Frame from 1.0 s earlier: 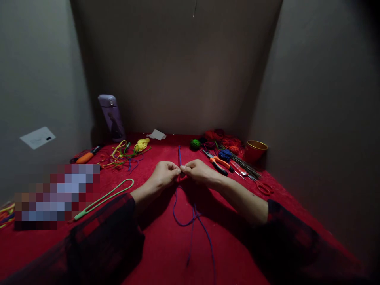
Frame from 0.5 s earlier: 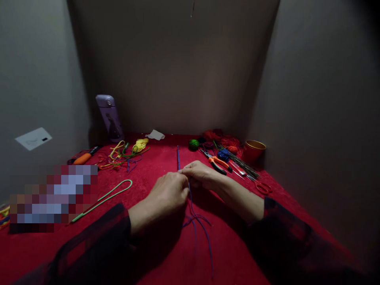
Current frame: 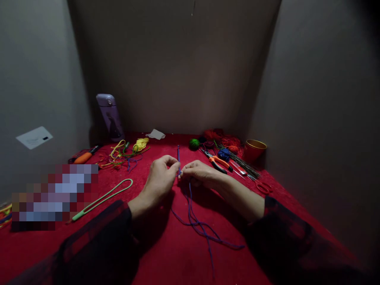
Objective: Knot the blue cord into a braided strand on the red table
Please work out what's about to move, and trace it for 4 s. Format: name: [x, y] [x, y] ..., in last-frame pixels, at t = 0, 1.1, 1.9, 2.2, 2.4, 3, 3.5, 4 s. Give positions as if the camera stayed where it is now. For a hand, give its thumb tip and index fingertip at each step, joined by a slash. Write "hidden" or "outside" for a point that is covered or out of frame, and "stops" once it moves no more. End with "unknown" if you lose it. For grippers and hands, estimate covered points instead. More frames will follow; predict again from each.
left hand: [183, 166]/[183, 170] [182, 170]/[179, 175] [181, 172]/[180, 177] [179, 175]/[178, 178] [196, 208]/[194, 218] [177, 171]/[177, 176] [180, 176]/[179, 180] [181, 173]/[179, 177]

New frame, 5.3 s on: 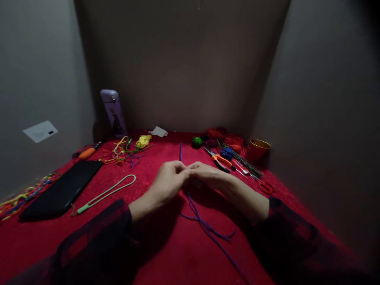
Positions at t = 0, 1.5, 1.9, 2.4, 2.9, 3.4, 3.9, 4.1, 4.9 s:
blue braided cord: [182, 163] [183, 172] stops
left hand: [191, 176]/[189, 181] [185, 173]/[182, 177] [179, 177]/[182, 180] [190, 204]/[190, 212] [188, 169]/[186, 172] [187, 170]/[184, 179] [180, 175]/[180, 181] [180, 176]/[179, 183] [181, 178]/[180, 183]
right hand: [187, 179]/[188, 182] [182, 167]/[185, 180] [181, 177]/[190, 182] unknown

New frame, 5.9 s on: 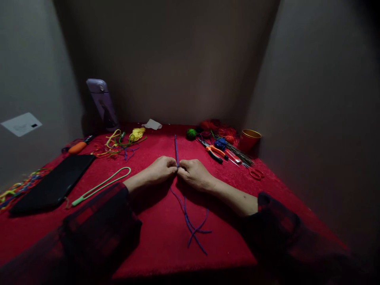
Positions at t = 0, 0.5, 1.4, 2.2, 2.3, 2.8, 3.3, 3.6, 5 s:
left hand: [177, 170]/[174, 173] [179, 169]/[173, 172] [179, 169]/[175, 173] [179, 169]/[173, 170] [180, 170]/[173, 171] [180, 170]/[176, 172] [178, 170]/[175, 172] [175, 169]/[174, 174] [181, 171]/[181, 166]
right hand: [180, 168]/[179, 174] [179, 168]/[180, 174] [176, 177]/[176, 178] [179, 169]/[178, 175] [181, 170]/[180, 174] [184, 164]/[182, 169] [178, 168]/[181, 174] [179, 168]/[184, 171] [182, 169]/[185, 172]

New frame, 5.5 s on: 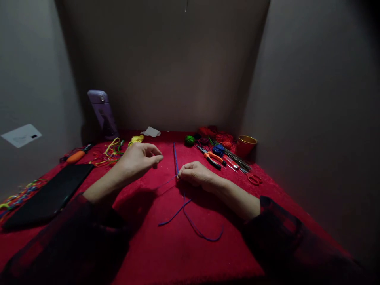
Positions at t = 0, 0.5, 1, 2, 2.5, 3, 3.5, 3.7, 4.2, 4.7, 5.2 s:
blue braided cord: [177, 176] [178, 175] [178, 166] [177, 176] [176, 177] [177, 173] [175, 176] stops
right hand: [182, 176]/[185, 179] [181, 176]/[186, 178] [182, 176]/[186, 178] [181, 178]/[183, 182] [178, 196]/[178, 200] [177, 167]/[177, 180] [176, 177]/[181, 181] [175, 177]/[181, 182] [178, 179]/[184, 182] [177, 178]/[183, 181] [177, 180]/[181, 182]

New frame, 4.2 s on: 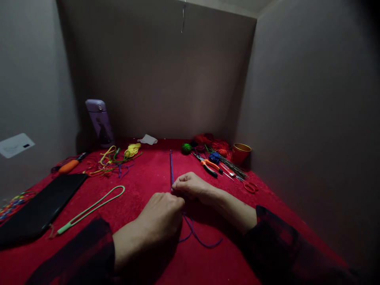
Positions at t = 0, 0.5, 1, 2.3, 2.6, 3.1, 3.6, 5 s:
left hand: [178, 209]/[178, 218] [174, 182]/[175, 182] [174, 187]/[172, 192] [177, 185]/[173, 190] [178, 185]/[173, 189] [170, 188]/[173, 193] [183, 224]/[184, 234] [172, 188]/[170, 194]
right hand: [175, 189]/[182, 192] [175, 188]/[181, 191] [175, 190]/[178, 192] [178, 178]/[178, 187] [178, 184]/[180, 191] [176, 188]/[177, 193] stops

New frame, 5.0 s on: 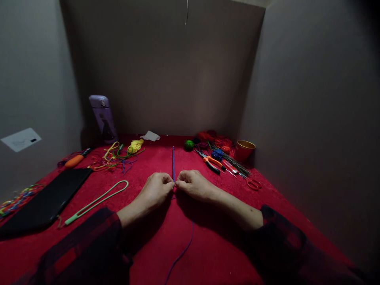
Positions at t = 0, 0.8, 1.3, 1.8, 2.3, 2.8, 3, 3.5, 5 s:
left hand: [175, 183]/[173, 189] [179, 184]/[175, 187] [178, 186]/[173, 190] [176, 187]/[171, 190] [178, 188]/[173, 190] [180, 187]/[170, 189] [182, 186]/[175, 192] [177, 187]/[175, 190] [181, 188]/[180, 190]
right hand: [179, 182]/[179, 187] [181, 187]/[183, 190] [180, 189]/[183, 192] [185, 192]/[181, 196] [181, 212]/[175, 213] [180, 174]/[180, 185] [175, 180]/[178, 193] [180, 187]/[182, 190] [176, 186]/[181, 191]

